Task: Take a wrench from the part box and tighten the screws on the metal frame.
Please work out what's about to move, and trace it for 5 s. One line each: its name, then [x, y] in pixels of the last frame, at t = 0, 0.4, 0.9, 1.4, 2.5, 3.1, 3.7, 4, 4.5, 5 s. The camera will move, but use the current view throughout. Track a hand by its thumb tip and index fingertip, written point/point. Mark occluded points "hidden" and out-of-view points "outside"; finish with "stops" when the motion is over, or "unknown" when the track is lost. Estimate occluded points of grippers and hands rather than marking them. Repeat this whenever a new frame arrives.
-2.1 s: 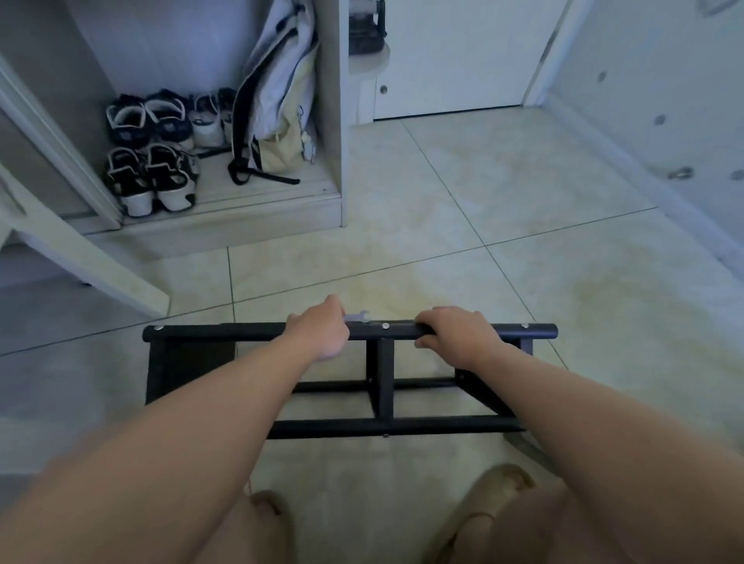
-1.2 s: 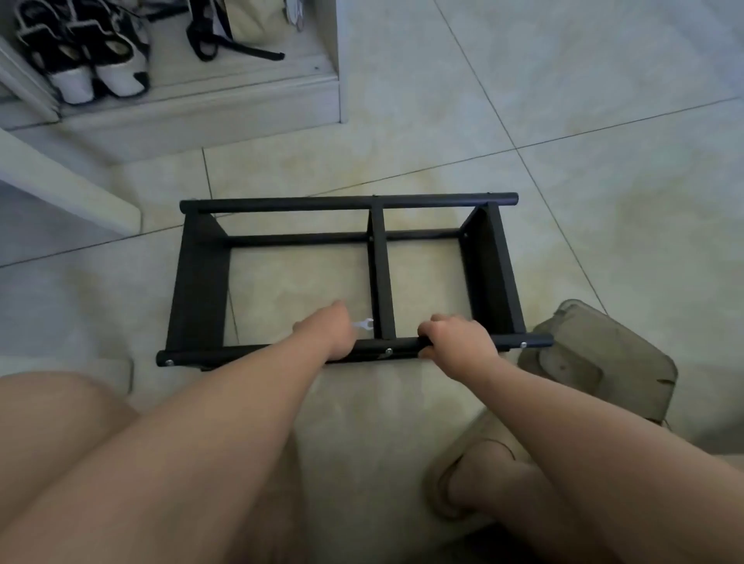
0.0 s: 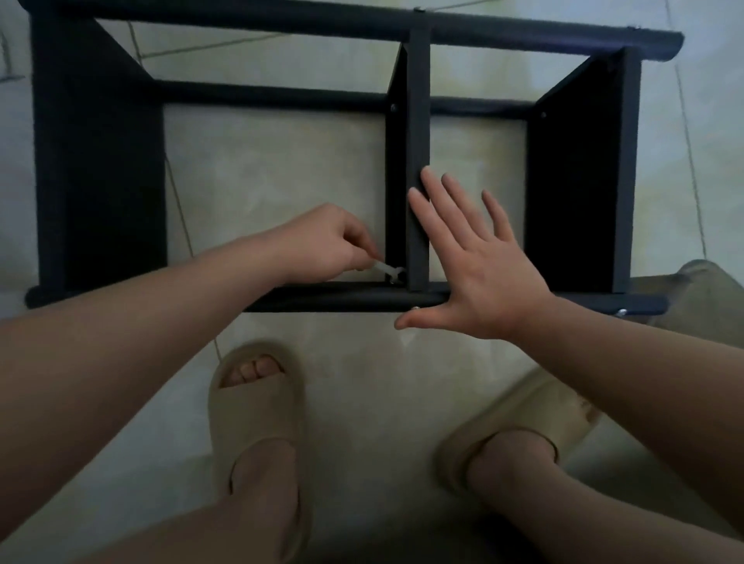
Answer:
small silver wrench: [385, 269] [396, 255] [400, 233] [402, 234] [398, 248] [394, 253] [389, 268] [387, 268] [398, 245] [399, 234]
left hand: [372, 259]/[382, 258] [390, 245]/[394, 250] [400, 224]/[402, 231] [404, 222]/[408, 226] [390, 237]/[400, 245] [383, 247]/[390, 253] [370, 275]/[379, 280] [369, 277]/[380, 276] [397, 229]/[399, 238] [393, 220]/[400, 223]

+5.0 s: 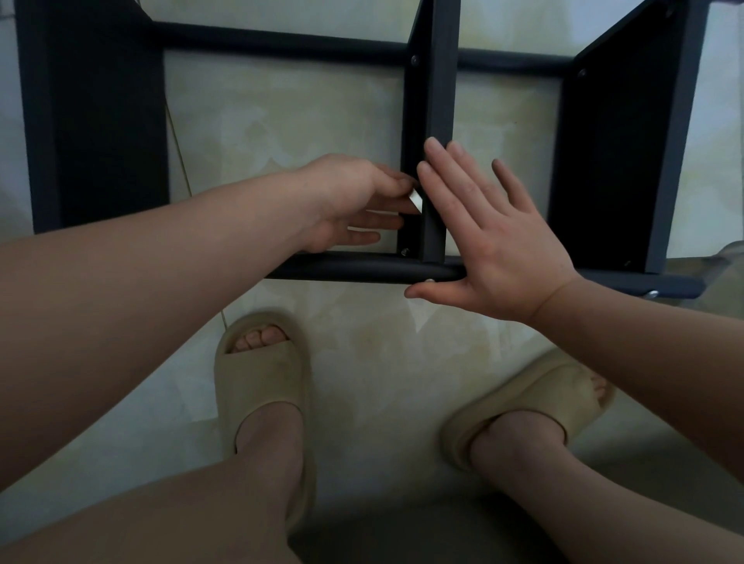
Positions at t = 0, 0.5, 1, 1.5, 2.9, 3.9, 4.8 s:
small silver wrench: [415, 200] [415, 209] [414, 211] [408, 220] [412, 227] [414, 201] [413, 211]
left hand: [409, 184]/[417, 188] [410, 195]/[418, 201] [409, 197]/[416, 207] [393, 211]/[400, 218] [408, 214]/[414, 215] [407, 186]/[415, 195] [407, 196]/[414, 206]

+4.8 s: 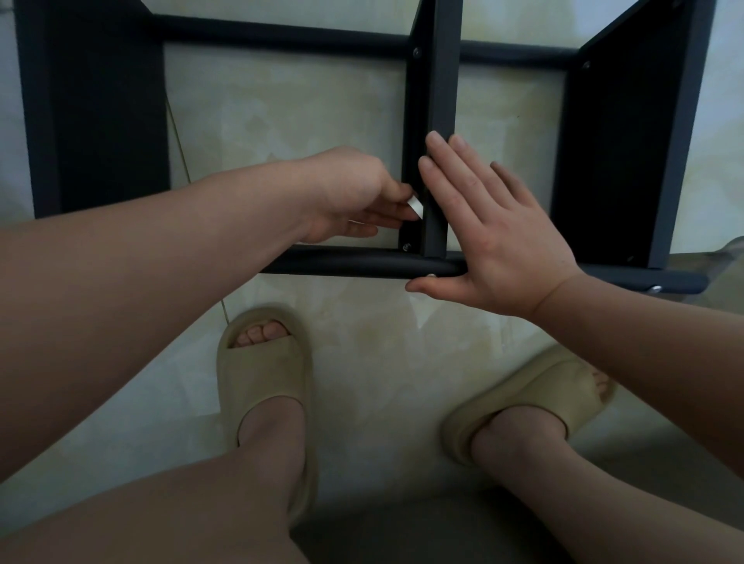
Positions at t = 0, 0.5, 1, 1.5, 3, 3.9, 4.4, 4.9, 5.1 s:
black metal rack frame: [428, 123] [426, 124] [427, 123] [427, 115] [451, 170] [472, 341] [482, 341] [462, 293] [469, 290]
small silver wrench: [415, 206] [408, 216] [404, 231] [379, 237] outside [433, 338] [416, 333] [409, 321] [439, 318]
left hand: [409, 191]/[415, 201] [393, 208]/[399, 217] [382, 236]/[389, 242] [355, 233]/[356, 243] outside [357, 345]/[378, 341] [351, 322]/[380, 369] [379, 289]/[394, 316] [426, 293]/[438, 322]
right hand: [406, 273]/[435, 156] [407, 273]/[434, 155] [406, 274]/[434, 157] [407, 287]/[427, 160] [625, 67]/[626, 8] [563, 404]/[575, 335] [460, 480]/[570, 155] [440, 440]/[502, 163] [439, 433]/[501, 165]

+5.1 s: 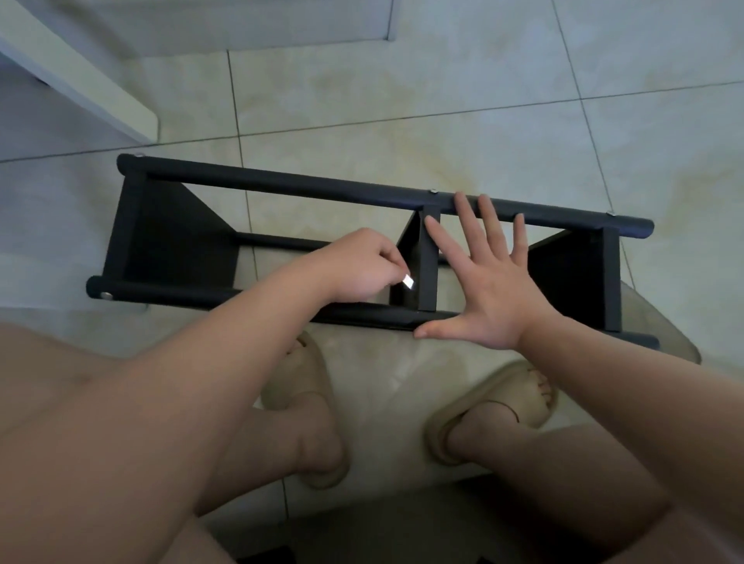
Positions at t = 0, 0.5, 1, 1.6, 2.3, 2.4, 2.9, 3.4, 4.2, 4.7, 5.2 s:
small silver wrench: [408, 281] [408, 271] [413, 266] [411, 275] [406, 280] [405, 283] [402, 296] [404, 282] [410, 256] [411, 266] [411, 266]
left hand: [402, 272]/[407, 280] [414, 253]/[409, 251] [409, 252]/[414, 256] [406, 263]/[409, 267] [392, 269]/[402, 278] [391, 272]/[401, 283] [388, 295]/[393, 296] [389, 268]/[402, 278] [404, 238]/[413, 242] [405, 248]/[415, 253] [407, 251]/[406, 254]

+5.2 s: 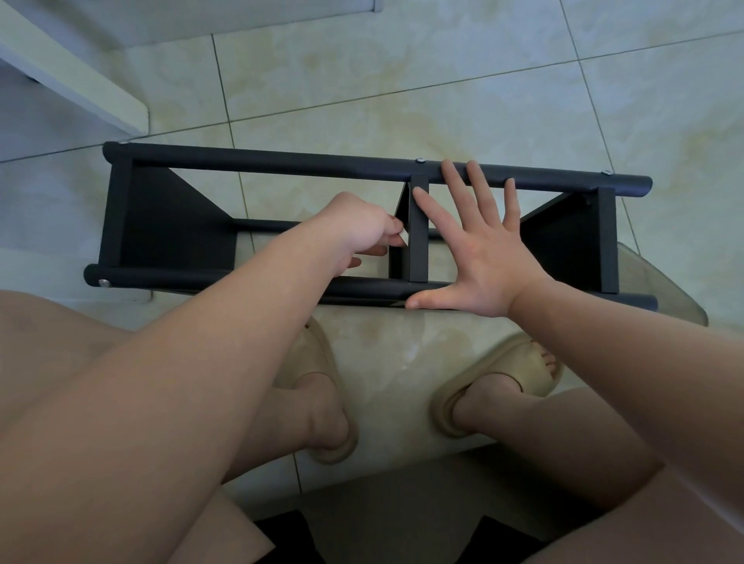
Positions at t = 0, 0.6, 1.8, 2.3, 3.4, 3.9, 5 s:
small silver wrench: [403, 237] [401, 247] [395, 266] [400, 251] [401, 238] [400, 247] [396, 268]
left hand: [398, 222]/[398, 225] [390, 233]/[395, 240] [378, 269]/[386, 270] [403, 232]/[405, 239] [395, 223]/[400, 229] [390, 237]/[400, 243] [378, 272]/[385, 276]

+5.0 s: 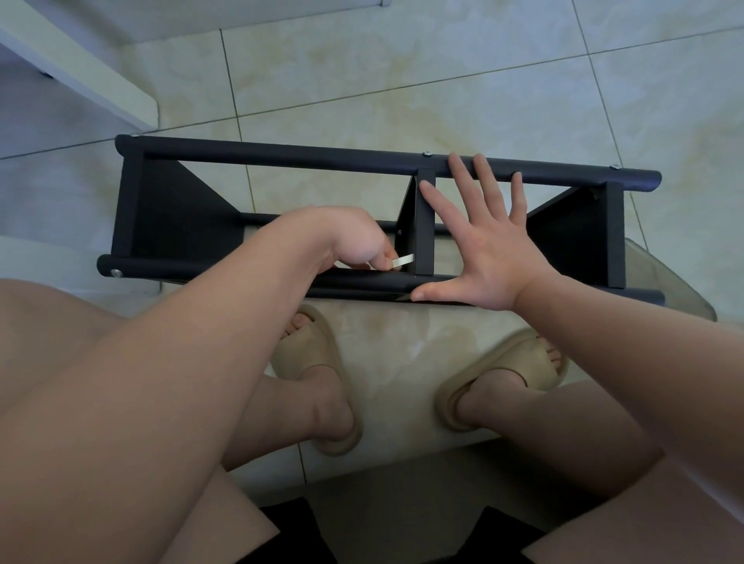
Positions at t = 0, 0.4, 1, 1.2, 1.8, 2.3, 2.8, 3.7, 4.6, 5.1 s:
small silver wrench: [402, 261] [396, 248] [402, 232] [405, 230] [407, 231] [408, 238] [406, 241] [401, 257] [379, 125] [397, 141]
left hand: [384, 265]/[391, 269] [376, 240]/[391, 245] [400, 216]/[405, 217] [399, 212]/[406, 217] [401, 214]/[405, 220] [400, 225]/[408, 232] [394, 228]/[404, 237] [382, 259]/[391, 265] [347, 114]/[350, 126] [366, 135]/[371, 171]
right hand: [407, 292]/[424, 183] [406, 291]/[425, 181] [407, 291]/[424, 181] [407, 291]/[424, 181] [407, 291]/[424, 181] [405, 290]/[424, 182] [405, 290]/[424, 182] [408, 291]/[425, 181] [486, 187]/[486, 151] [476, 166]/[476, 168]

